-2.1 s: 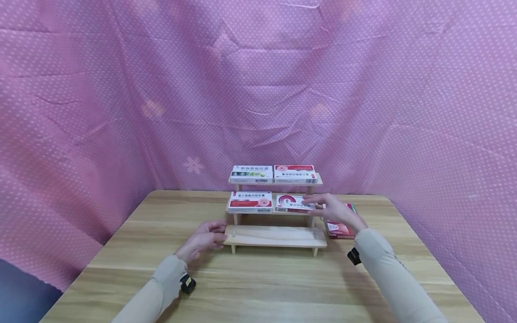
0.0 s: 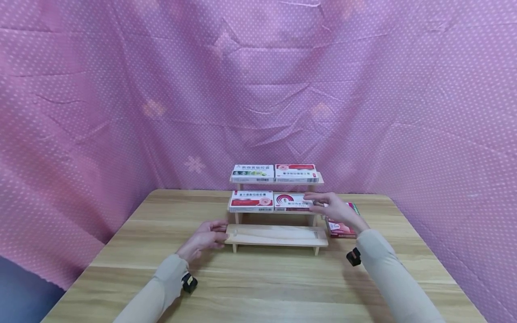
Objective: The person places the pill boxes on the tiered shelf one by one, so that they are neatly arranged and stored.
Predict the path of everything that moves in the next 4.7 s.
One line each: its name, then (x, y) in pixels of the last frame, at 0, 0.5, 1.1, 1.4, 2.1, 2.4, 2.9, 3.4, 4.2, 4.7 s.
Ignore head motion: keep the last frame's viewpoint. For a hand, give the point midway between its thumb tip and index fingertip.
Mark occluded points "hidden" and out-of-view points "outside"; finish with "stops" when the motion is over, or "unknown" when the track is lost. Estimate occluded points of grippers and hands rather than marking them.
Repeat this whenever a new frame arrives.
red pill box: (343, 229) (343, 229) (343, 229) (343, 229) (344, 228) (344, 231) (344, 231) (345, 230) (338, 231) (332, 233)
right hand: (302, 203) (319, 202) (336, 216) (343, 222) (346, 227) (345, 231) (347, 233) (350, 232) (346, 234) (340, 235)

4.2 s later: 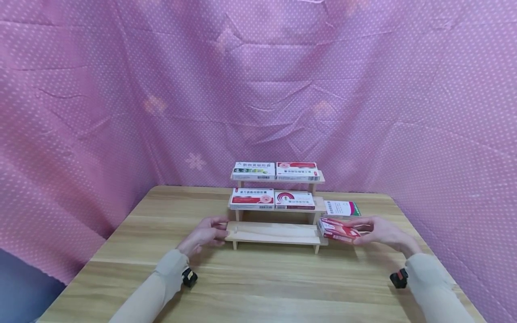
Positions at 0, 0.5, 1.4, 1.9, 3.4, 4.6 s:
red pill box: (339, 230) (332, 232) (311, 232) (288, 234) (255, 230) (249, 230)
right hand: (347, 233) (341, 234) (319, 234) (297, 233) (263, 230) (257, 229)

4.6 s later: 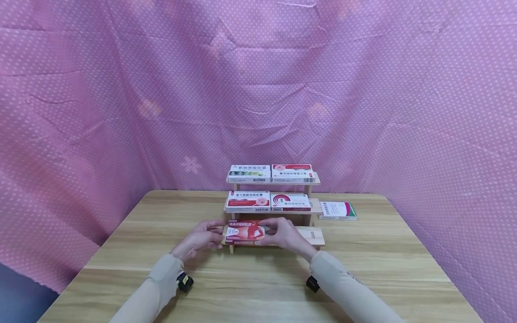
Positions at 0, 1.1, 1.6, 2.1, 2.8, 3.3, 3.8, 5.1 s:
right hand: (253, 232) (274, 232) (292, 228) (309, 223) (329, 218) (338, 213) (338, 215) (343, 220)

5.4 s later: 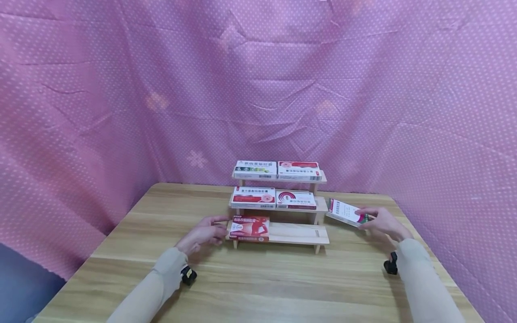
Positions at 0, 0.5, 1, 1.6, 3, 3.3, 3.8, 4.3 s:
white pill box with magenta and green end: (348, 214) (354, 216) (355, 218) (356, 216) (312, 233) (304, 233) (302, 232) (297, 231)
right hand: (353, 220) (361, 223) (363, 224) (366, 225) (323, 237) (314, 239) (310, 237) (306, 235)

